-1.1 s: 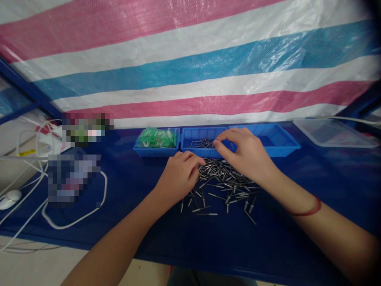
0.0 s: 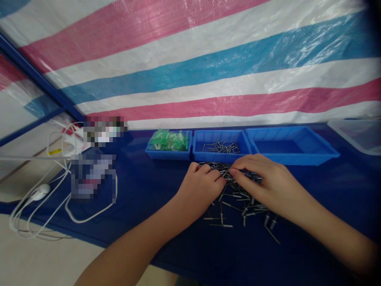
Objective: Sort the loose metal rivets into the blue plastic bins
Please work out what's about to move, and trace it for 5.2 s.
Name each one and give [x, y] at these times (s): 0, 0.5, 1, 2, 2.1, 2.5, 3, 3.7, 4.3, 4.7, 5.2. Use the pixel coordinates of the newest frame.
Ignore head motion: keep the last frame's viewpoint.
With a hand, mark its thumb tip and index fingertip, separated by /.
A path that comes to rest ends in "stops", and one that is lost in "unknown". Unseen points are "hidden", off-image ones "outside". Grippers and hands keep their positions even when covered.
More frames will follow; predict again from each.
metal rivet: hidden hidden hidden hidden hidden [226, 170] [227, 167] [218, 145] hidden hidden hidden
metal rivet: hidden hidden hidden hidden hidden hidden hidden hidden hidden [220, 181] [227, 173]
left hand: [220, 184]/[221, 184] [222, 182]/[222, 182] [214, 184]/[210, 186] [217, 183]/[213, 184] [218, 181]/[214, 182] [225, 174]/[220, 173] [220, 171]/[221, 173] [205, 165]/[209, 165] [216, 192]/[208, 188] [214, 181]/[213, 183] [225, 178]/[225, 178]
right hand: [232, 173]/[232, 177] [232, 174]/[231, 179] [231, 175]/[230, 180] [230, 178]/[228, 181] [230, 179]/[227, 183] [231, 175]/[227, 179] [232, 171]/[231, 172] [226, 147]/[227, 146] [237, 170]/[235, 173] [228, 182]/[229, 177] [233, 176]/[229, 176]

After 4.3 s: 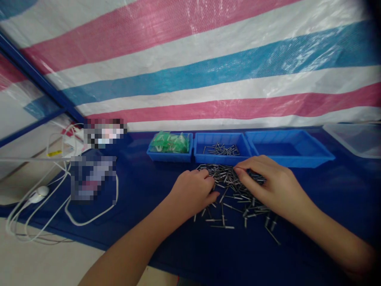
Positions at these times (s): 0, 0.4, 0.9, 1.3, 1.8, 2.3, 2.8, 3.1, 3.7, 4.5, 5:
metal rivet: hidden [222, 183] [229, 175] [231, 176] [227, 146] hidden hidden hidden hidden hidden hidden
left hand: [217, 194]/[209, 190] [216, 183]/[214, 185] [227, 180]/[227, 180] [228, 183]/[224, 181] [223, 178]/[221, 166] [237, 207]/[236, 197] [233, 201]/[230, 198] [231, 198]/[226, 195] [230, 199]/[226, 194] [228, 179]/[225, 180] [234, 183]/[233, 184]
right hand: [239, 172]/[236, 175] [230, 184]/[231, 179] [235, 178]/[231, 178] [236, 181]/[228, 176] [234, 154]/[230, 152] [238, 171]/[237, 169] [238, 177]/[236, 178] [236, 178]/[235, 181] [236, 177]/[235, 181] [233, 179]/[230, 180] [233, 177]/[231, 176]

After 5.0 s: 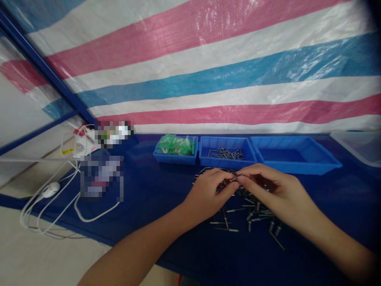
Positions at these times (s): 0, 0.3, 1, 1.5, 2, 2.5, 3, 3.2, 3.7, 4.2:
metal rivet: hidden hidden hidden hidden hidden [237, 179] [236, 179] [237, 176] [231, 149] hidden
left hand: [239, 186]/[238, 187] [234, 179]/[233, 180] [233, 199]/[230, 197] [236, 193]/[239, 191] [243, 195]/[235, 191] [239, 184]/[236, 180] [243, 184]/[238, 183] [239, 182]/[236, 181] [229, 177]/[229, 176] [249, 209]/[241, 203]
right hand: [239, 180]/[236, 179] [242, 182]/[238, 180] [245, 169]/[245, 167] [251, 171]/[248, 175] [246, 178]/[241, 180] [241, 181]/[236, 180] [242, 182]/[237, 180] [242, 181]/[236, 178] [239, 148]/[239, 150] [245, 170]/[242, 170]

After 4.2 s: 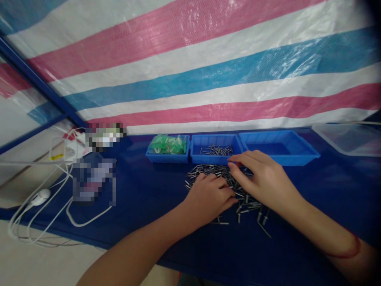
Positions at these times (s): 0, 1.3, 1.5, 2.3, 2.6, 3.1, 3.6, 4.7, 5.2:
metal rivet: hidden [224, 174] [224, 173] [225, 173] [225, 153] hidden hidden hidden hidden
left hand: [238, 203]/[230, 198] [223, 176]/[222, 179] [222, 175]/[224, 176] [222, 176]/[224, 181] [219, 175]/[219, 163] [220, 187]/[225, 185] [227, 186]/[228, 184] [226, 188]/[223, 186] [227, 176]/[225, 177]
right hand: [232, 166]/[230, 166] [228, 179]/[223, 181] [226, 178]/[221, 181] [228, 175]/[230, 182] [230, 157]/[231, 159] [238, 161]/[237, 161] [240, 163]/[238, 167] [232, 170]/[232, 175] [228, 173]/[227, 175]

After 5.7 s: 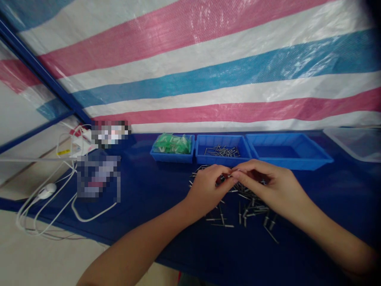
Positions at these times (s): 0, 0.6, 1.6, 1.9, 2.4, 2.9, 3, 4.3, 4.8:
metal rivet: [231, 174] [231, 150] hidden hidden hidden hidden hidden hidden hidden
metal rivet: hidden hidden hidden hidden hidden [236, 171] [237, 173] [230, 144] hidden
left hand: [238, 179]/[235, 180] [223, 167]/[221, 158] [228, 188]/[224, 185] [229, 188]/[226, 186] [229, 190]/[224, 186] [236, 179]/[239, 178] [238, 181]/[239, 179] [228, 175]/[226, 169] [216, 181]/[219, 180]
right hand: [235, 175]/[233, 175] [236, 153]/[233, 157] [241, 173]/[239, 175] [238, 175]/[237, 178] [237, 176]/[235, 180] [236, 171]/[229, 176] [237, 172]/[231, 173] [236, 150]/[233, 150] [246, 167]/[243, 166]

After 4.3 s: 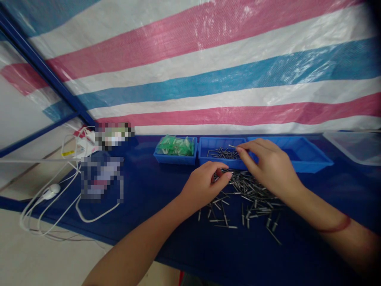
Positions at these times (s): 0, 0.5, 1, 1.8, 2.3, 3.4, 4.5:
left hand: [232, 177]/[230, 171] [220, 183]/[222, 182] [236, 188]/[238, 187] [237, 192]/[233, 187] [239, 177]/[238, 179] [240, 176]/[236, 176] [222, 186]/[225, 184]
right hand: [239, 152]/[237, 152] [250, 168]/[246, 168] [245, 175]/[242, 177] [242, 177]/[238, 179] [242, 180]/[236, 172] [247, 178]/[242, 177] [252, 167]/[249, 170]

